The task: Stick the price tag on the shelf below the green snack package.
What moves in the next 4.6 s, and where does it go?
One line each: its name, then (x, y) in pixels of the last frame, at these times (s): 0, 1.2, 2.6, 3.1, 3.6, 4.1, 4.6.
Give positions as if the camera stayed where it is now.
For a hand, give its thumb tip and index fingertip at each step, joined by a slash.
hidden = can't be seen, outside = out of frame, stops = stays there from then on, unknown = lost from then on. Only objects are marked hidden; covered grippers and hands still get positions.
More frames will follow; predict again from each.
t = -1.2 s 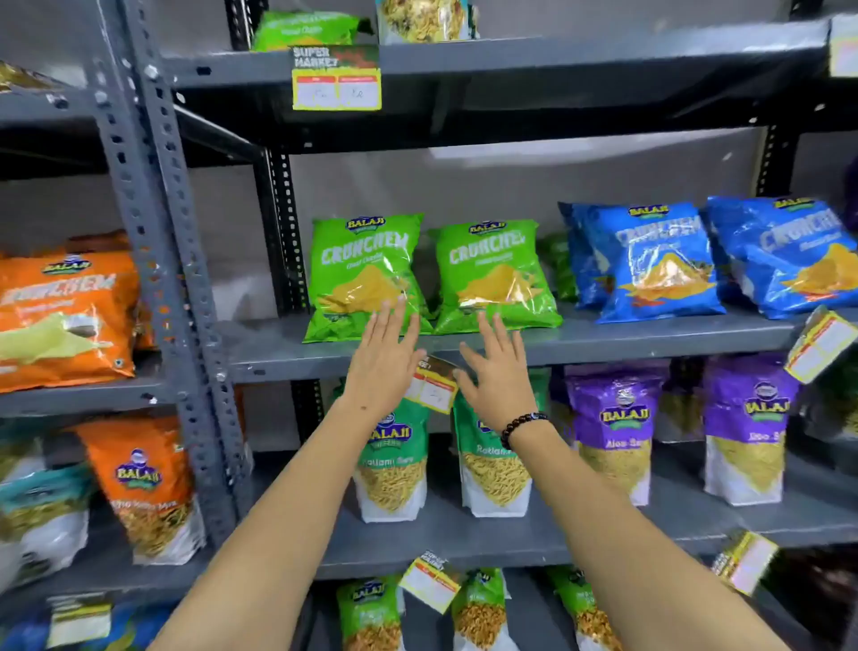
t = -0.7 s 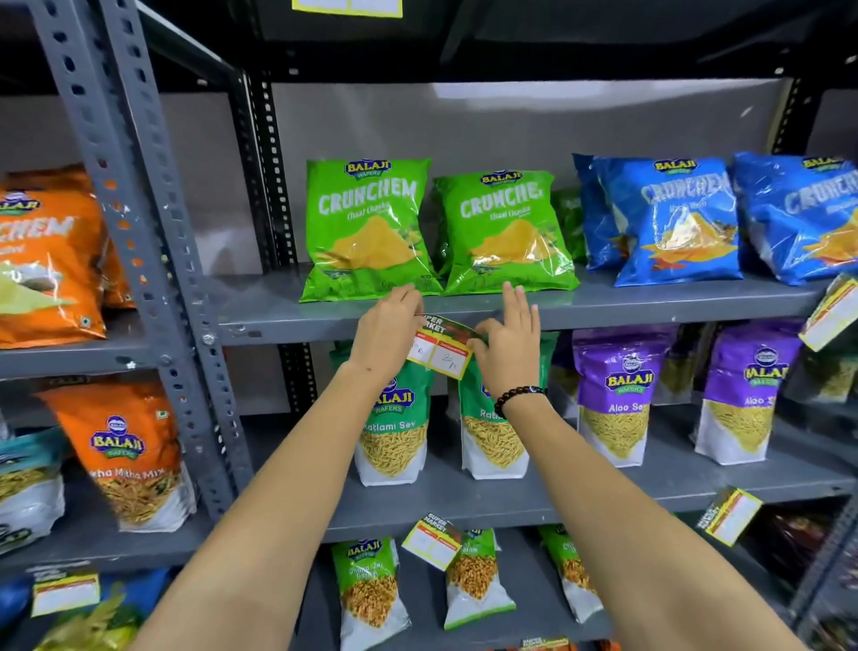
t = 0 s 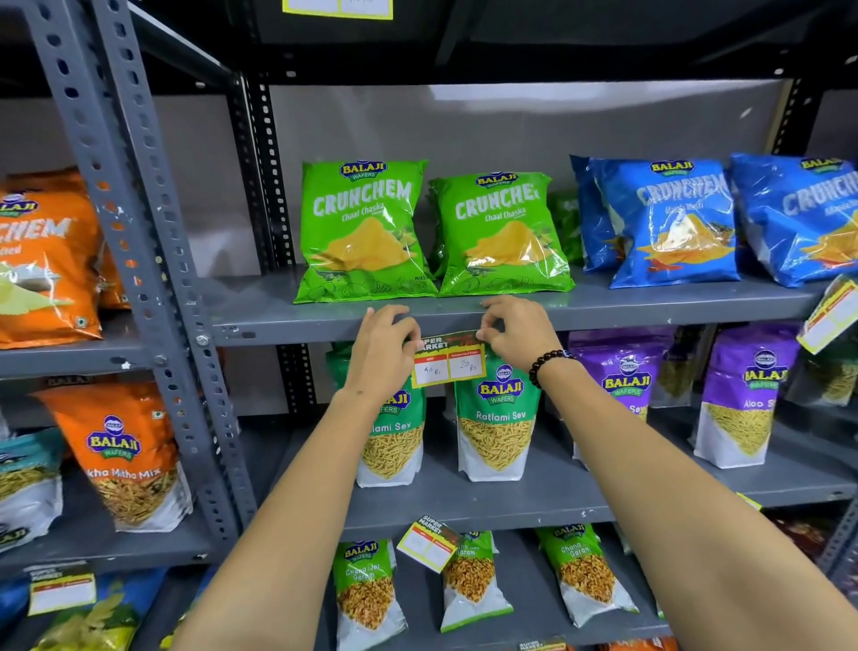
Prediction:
yellow and white price tag: (448, 360) (445, 341) hidden hidden hidden hidden (424, 328)
yellow and white price tag: (429, 544) (429, 544) (445, 548) (453, 546) (455, 537) (457, 544) (441, 542)
left hand: (414, 340)/(411, 345) (419, 316)/(414, 293) (423, 527)/(424, 528) (422, 537)/(423, 538) (426, 525)/(419, 522) (439, 524)/(421, 508) (522, 528)/(507, 494)
right hand: (478, 332)/(483, 337) (466, 316)/(476, 297) (470, 542)/(472, 551) (480, 528)/(480, 530) (475, 519)/(484, 521) (456, 522)/(480, 507) (573, 534)/(569, 495)

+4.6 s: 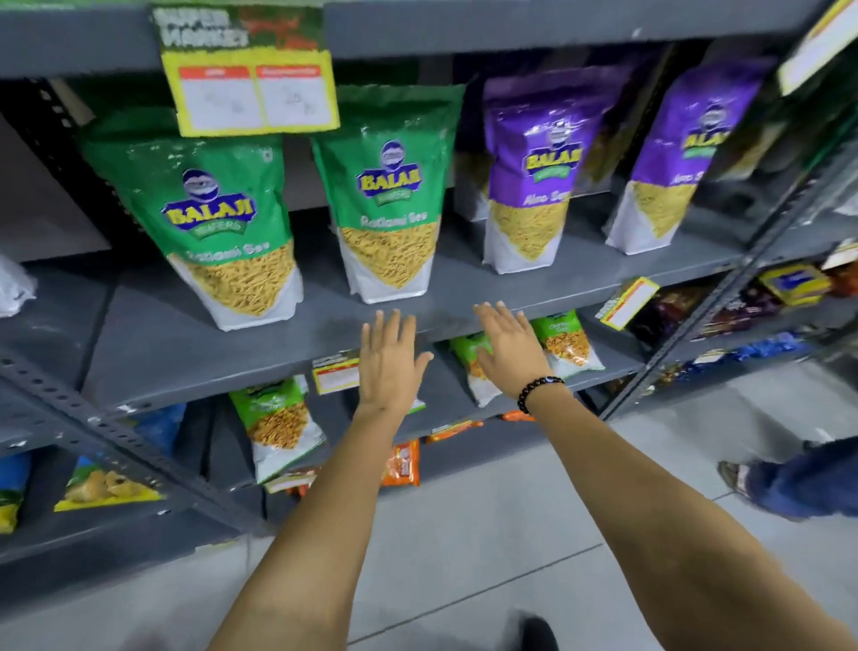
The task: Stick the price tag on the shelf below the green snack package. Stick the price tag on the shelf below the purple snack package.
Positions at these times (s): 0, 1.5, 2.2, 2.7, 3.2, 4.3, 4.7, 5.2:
yellow and white price tag: (627, 302) (640, 309) (622, 301) (623, 299) (625, 301) (725, 287) stops
yellow and white price tag: (821, 43) (821, 43) (821, 43) (821, 43) (821, 43) (818, 31) (797, 76) (759, 84)
left hand: (427, 346)/(408, 313) (608, 309)/(604, 316) (593, 296)/(591, 300) (598, 290)/(582, 283) (604, 293)/(579, 273) (821, 28)/(790, 38) (800, 37)/(768, 54) (776, 28)/(751, 37)
right hand: (482, 343)/(478, 303) (645, 292)/(658, 289) (635, 289)/(640, 294) (631, 287)/(641, 284) (623, 285)/(631, 261) outside outside (835, 31)/(819, 35)

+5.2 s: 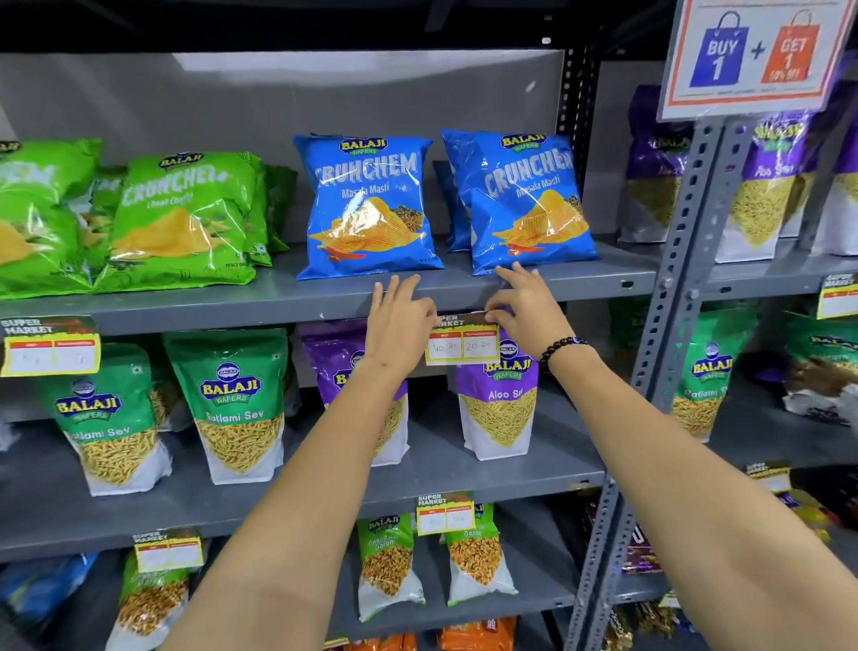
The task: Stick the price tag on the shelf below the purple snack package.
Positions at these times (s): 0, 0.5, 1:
yellow and white price tag: (463, 340) (459, 318) (461, 316)
left hand: (434, 311)/(430, 314) (433, 287)/(422, 295) (436, 287)/(412, 278)
right hand: (490, 311)/(489, 312) (483, 288)/(484, 291) (480, 287)/(487, 285)

